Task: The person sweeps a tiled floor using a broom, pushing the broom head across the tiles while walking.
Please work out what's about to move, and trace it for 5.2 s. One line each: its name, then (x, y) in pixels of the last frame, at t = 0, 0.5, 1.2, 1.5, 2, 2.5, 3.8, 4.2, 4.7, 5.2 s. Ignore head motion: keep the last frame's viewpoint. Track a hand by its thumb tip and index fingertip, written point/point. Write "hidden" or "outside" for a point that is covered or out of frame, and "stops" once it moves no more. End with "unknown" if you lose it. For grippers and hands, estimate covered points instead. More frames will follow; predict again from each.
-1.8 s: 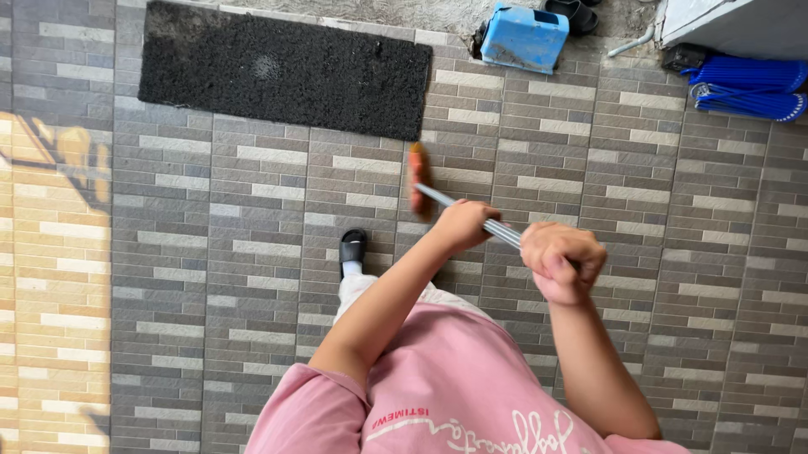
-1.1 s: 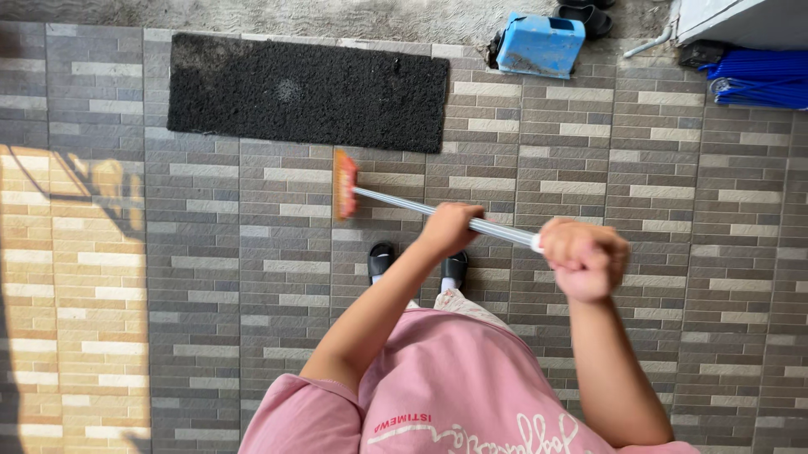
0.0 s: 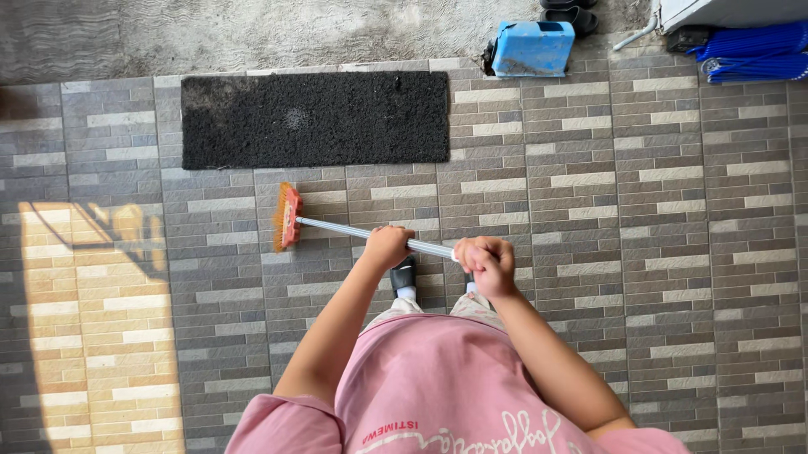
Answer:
broom with orange head and silver handle: (353, 232) (459, 241) (345, 254) (377, 257) (493, 275) (350, 274) (345, 329) (426, 360) (418, 356) (345, 339)
left hand: (413, 250)/(408, 242) (504, 271)/(511, 259) (403, 266)/(401, 260) (444, 269)/(443, 262) (509, 300)/(521, 285) (400, 277)/(400, 270) (409, 329)/(397, 328) (488, 356)/(482, 346) (460, 366)/(466, 354) (402, 335)/(401, 325)
right hand: (473, 250)/(486, 268) (537, 323)/(545, 334) (449, 281)/(452, 299) (537, 299)/(521, 321) (502, 383)/(514, 382) (457, 304)/(458, 323) (447, 386)/(457, 401) outside outside (452, 402)/(453, 414)

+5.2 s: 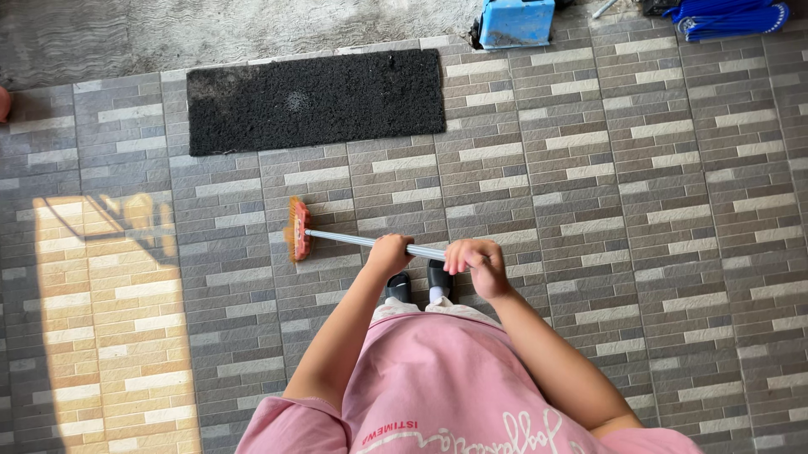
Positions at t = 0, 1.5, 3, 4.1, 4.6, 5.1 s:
broom with orange head and silver handle: (359, 240) (369, 257) (463, 289) (376, 306) (512, 305) (390, 316)
left hand: (413, 256)/(411, 247) (441, 263)/(426, 264) (526, 295)/(522, 285) (427, 302)/(427, 294) (527, 326)/(532, 322) (442, 316)/(438, 307)
right hand: (467, 252)/(469, 271) (495, 279)/(498, 302) (629, 336)/(619, 356) (497, 327)/(501, 348) (523, 411)/(536, 410) (494, 344)/(500, 360)

